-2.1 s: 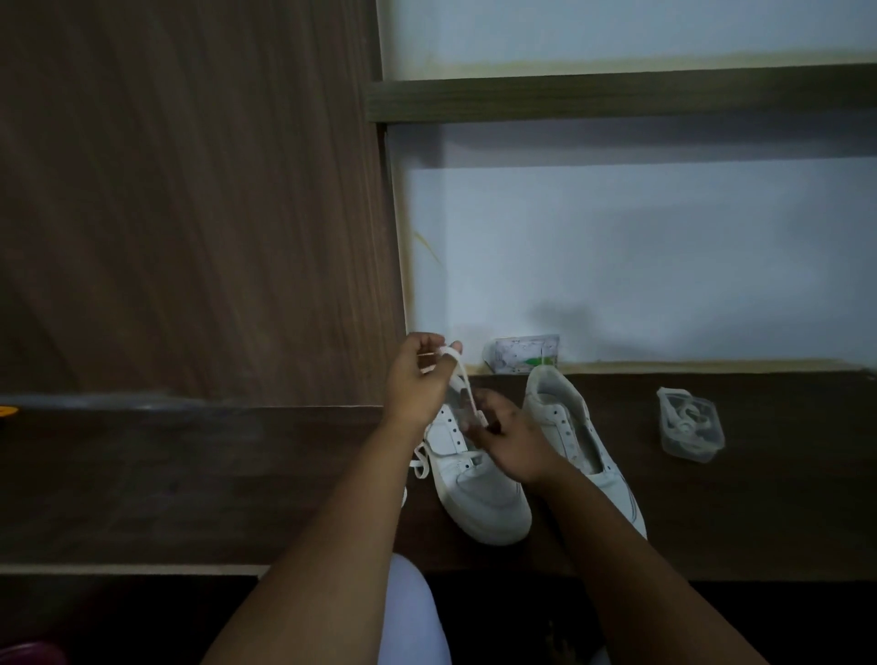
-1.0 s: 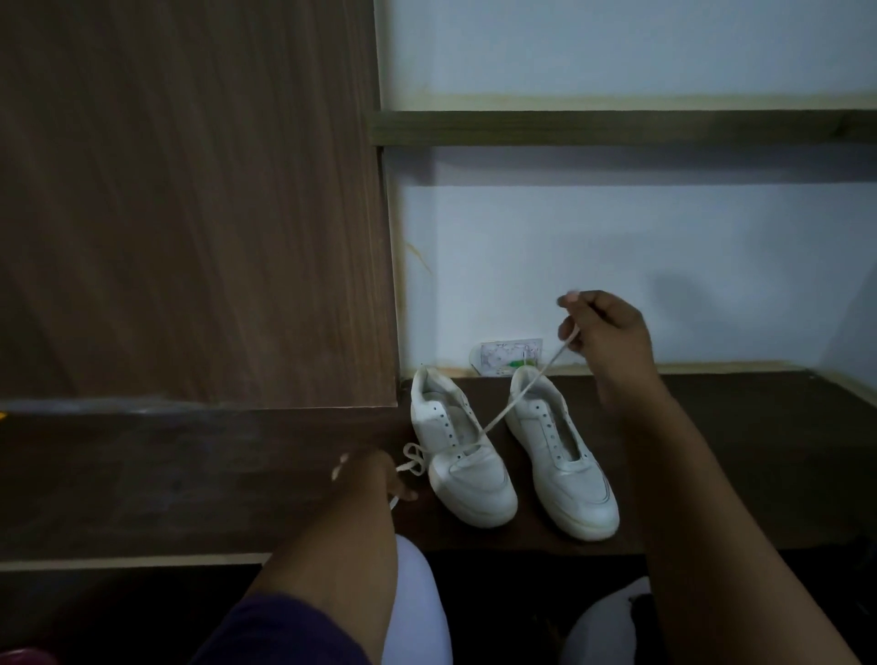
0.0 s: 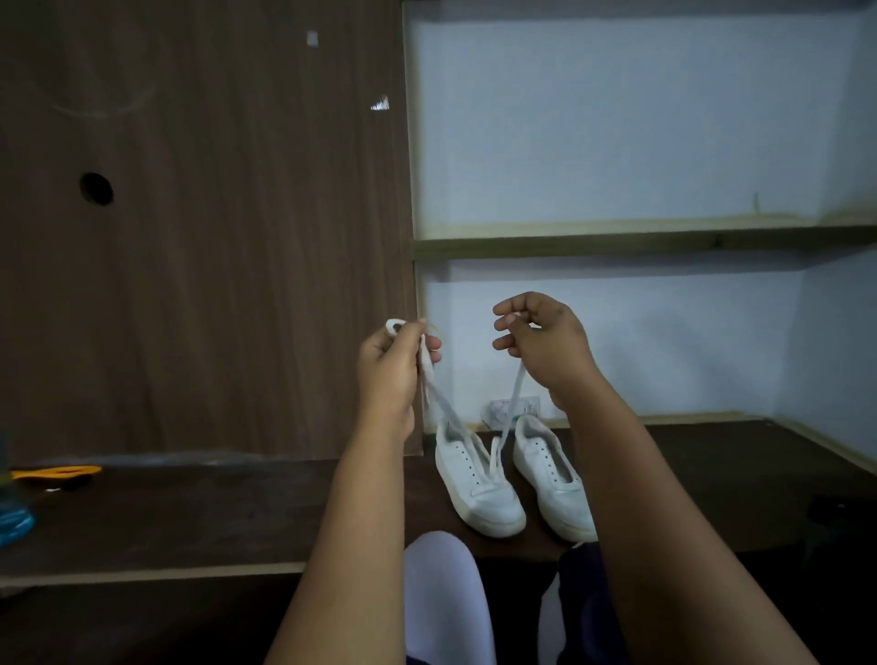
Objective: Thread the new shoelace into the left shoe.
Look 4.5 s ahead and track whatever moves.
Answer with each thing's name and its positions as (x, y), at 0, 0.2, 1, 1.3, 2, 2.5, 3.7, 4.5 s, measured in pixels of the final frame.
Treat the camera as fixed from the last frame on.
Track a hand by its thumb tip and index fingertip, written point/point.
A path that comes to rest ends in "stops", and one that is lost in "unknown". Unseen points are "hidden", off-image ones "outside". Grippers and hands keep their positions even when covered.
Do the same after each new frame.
white shoelace: (486, 446) (499, 452) (483, 502) (496, 513) (500, 534) (497, 535) (482, 529) (504, 382)
left hand: (423, 325)/(431, 336) (433, 283)/(428, 301) (458, 381)/(448, 384) (469, 479)/(474, 453) (495, 466)/(469, 459) (482, 471)/(490, 467) (440, 469)/(429, 465) (479, 238)/(459, 235)
right hand: (519, 319)/(498, 313) (533, 307)/(505, 299) (514, 419)/(515, 419) (511, 458)/(515, 467) (496, 463)/(510, 472) (485, 462)/(500, 468) (503, 412)/(487, 411) (498, 259)/(473, 258)

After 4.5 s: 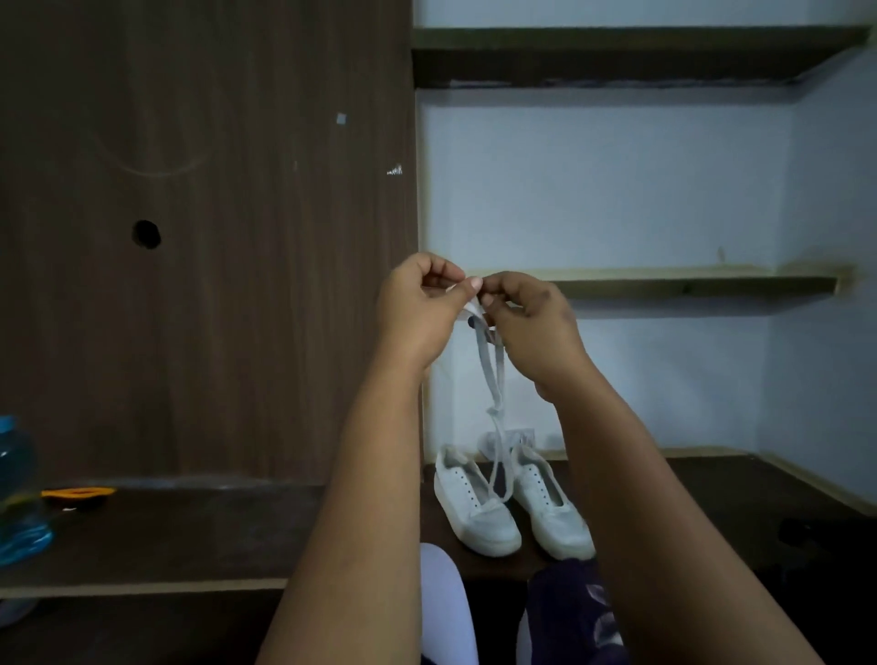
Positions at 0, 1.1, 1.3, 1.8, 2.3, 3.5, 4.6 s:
white shoelace: (495, 391) (490, 368) (492, 411) (487, 507) (481, 547) (474, 560) (487, 400)
left hand: (475, 281)/(461, 279) (458, 93)/(492, 70) (424, 132)/(455, 111) (468, 435)/(463, 434) (478, 492)/(474, 458) (458, 479)/(457, 468) (456, 234)/(472, 191)
right hand: (490, 297)/(471, 296) (496, 306)/(475, 306) (517, 299)/(496, 293) (503, 371)/(485, 362) (505, 478)/(499, 491) (490, 482)/(500, 492) (535, 227)/(508, 222)

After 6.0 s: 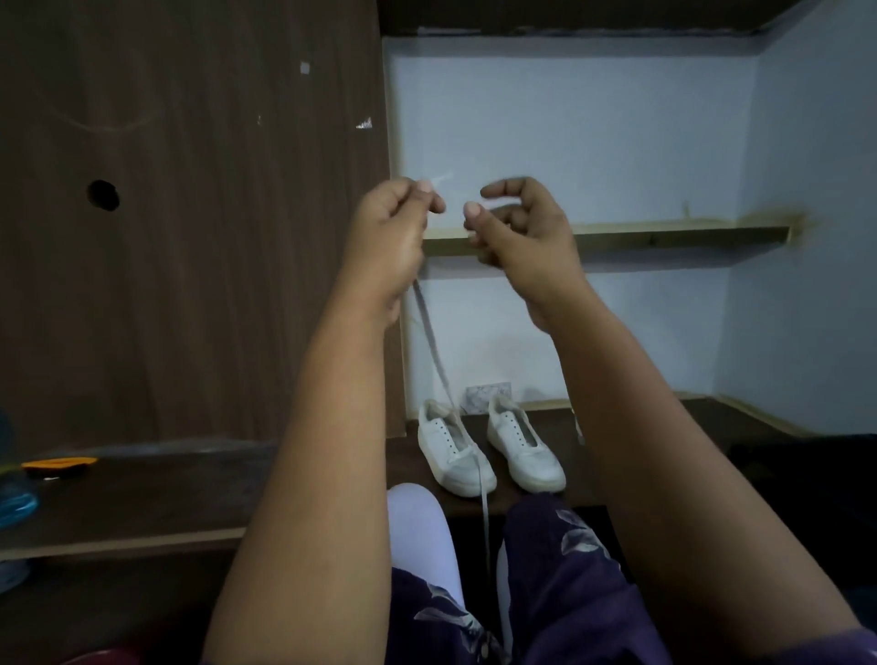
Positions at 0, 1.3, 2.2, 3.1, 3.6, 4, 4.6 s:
white shoelace: (451, 395) (464, 484) (450, 363) (455, 293) (465, 287) (464, 298) (456, 464)
left hand: (424, 184)/(439, 211) (441, 385)/(441, 383) (415, 277)/(424, 299) (450, 100)/(470, 108) (454, 114)/(461, 110) (445, 141)/(449, 145) (374, 326)/(380, 323)
right hand: (470, 208)/(484, 201) (465, 397)/(467, 416) (499, 313)/(493, 263) (469, 127)/(464, 147) (473, 106)/(468, 107) (469, 134)/(467, 147) (512, 388)/(506, 385)

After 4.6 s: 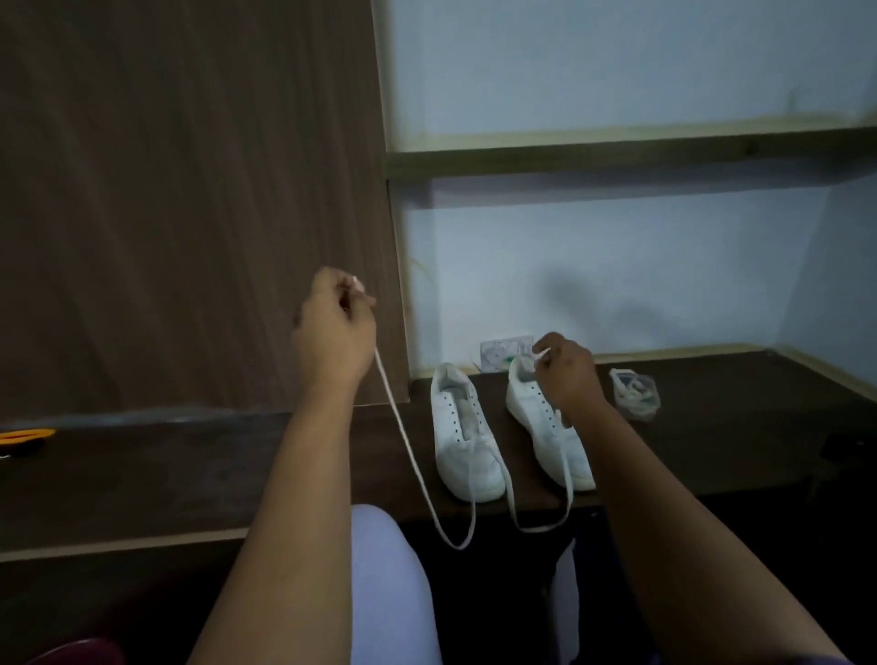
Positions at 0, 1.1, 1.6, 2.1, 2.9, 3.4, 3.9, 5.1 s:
white shoelace: (474, 480) (502, 485) (498, 494) (497, 490) (491, 482) (479, 488) (480, 495) (478, 501)
left hand: (352, 292)/(361, 287) (457, 426)/(450, 443) (461, 425)/(449, 430) (455, 423)/(455, 433) (427, 401)/(437, 401) (450, 442)/(452, 438) (453, 440)/(452, 442) (463, 436)/(464, 437)
right hand: (548, 364)/(539, 359) (492, 385)/(491, 389) (474, 426)/(471, 434) (471, 422)/(471, 422) (472, 416)/(462, 413) (486, 410)/(473, 410) (478, 416)/(468, 410) (476, 431)/(471, 435)

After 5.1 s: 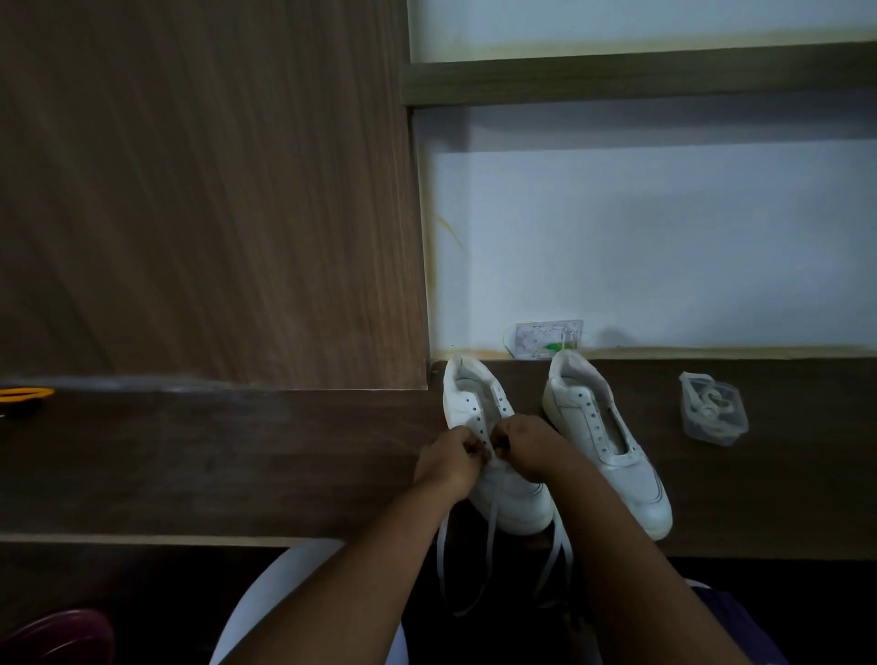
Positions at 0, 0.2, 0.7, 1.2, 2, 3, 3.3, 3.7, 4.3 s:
white shoelace: (499, 535) (500, 531) (512, 514) (514, 502) (527, 447) (518, 440) (515, 423) stops
left hand: (486, 450)/(487, 451) (489, 424)/(479, 447) (480, 426)/(475, 436) (481, 424)/(479, 435) (478, 427)/(478, 441) (480, 426)/(478, 442) (483, 427)/(484, 439) (500, 436)/(495, 425) (478, 422)/(490, 420)
right hand: (502, 443)/(496, 446) (497, 442)/(492, 445) (530, 395)/(531, 409) (488, 416)/(491, 410) (570, 337)/(566, 345) (521, 371)/(515, 381) (524, 320)/(520, 330) (508, 321)/(508, 328) (523, 379)/(515, 375)

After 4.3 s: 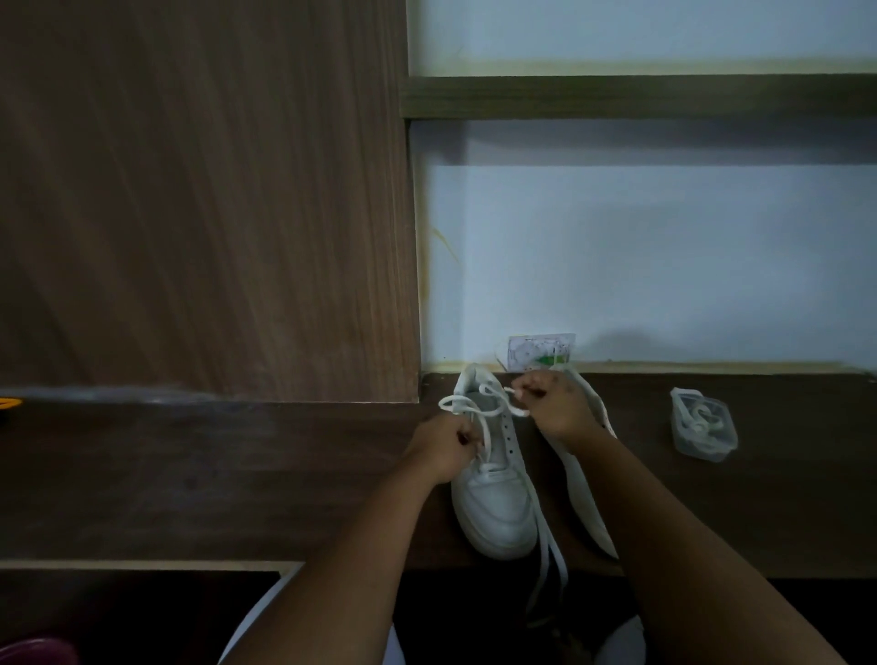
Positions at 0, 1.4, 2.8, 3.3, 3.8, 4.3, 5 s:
white shoelace: (504, 439) (527, 497) (541, 510) (540, 503) (543, 455) (539, 453) (538, 482)
left hand: (473, 439)/(485, 437) (487, 442)/(497, 445) (504, 449)/(501, 417) (506, 439)/(509, 427) (494, 432)/(492, 423) (479, 437)/(461, 429) (469, 433)/(464, 444)
right hand: (518, 395)/(510, 391) (506, 444)/(526, 448) (525, 449)/(519, 448) (519, 452)/(524, 454) (667, 364)/(664, 363) (611, 389)/(599, 388) (533, 443)/(549, 458)

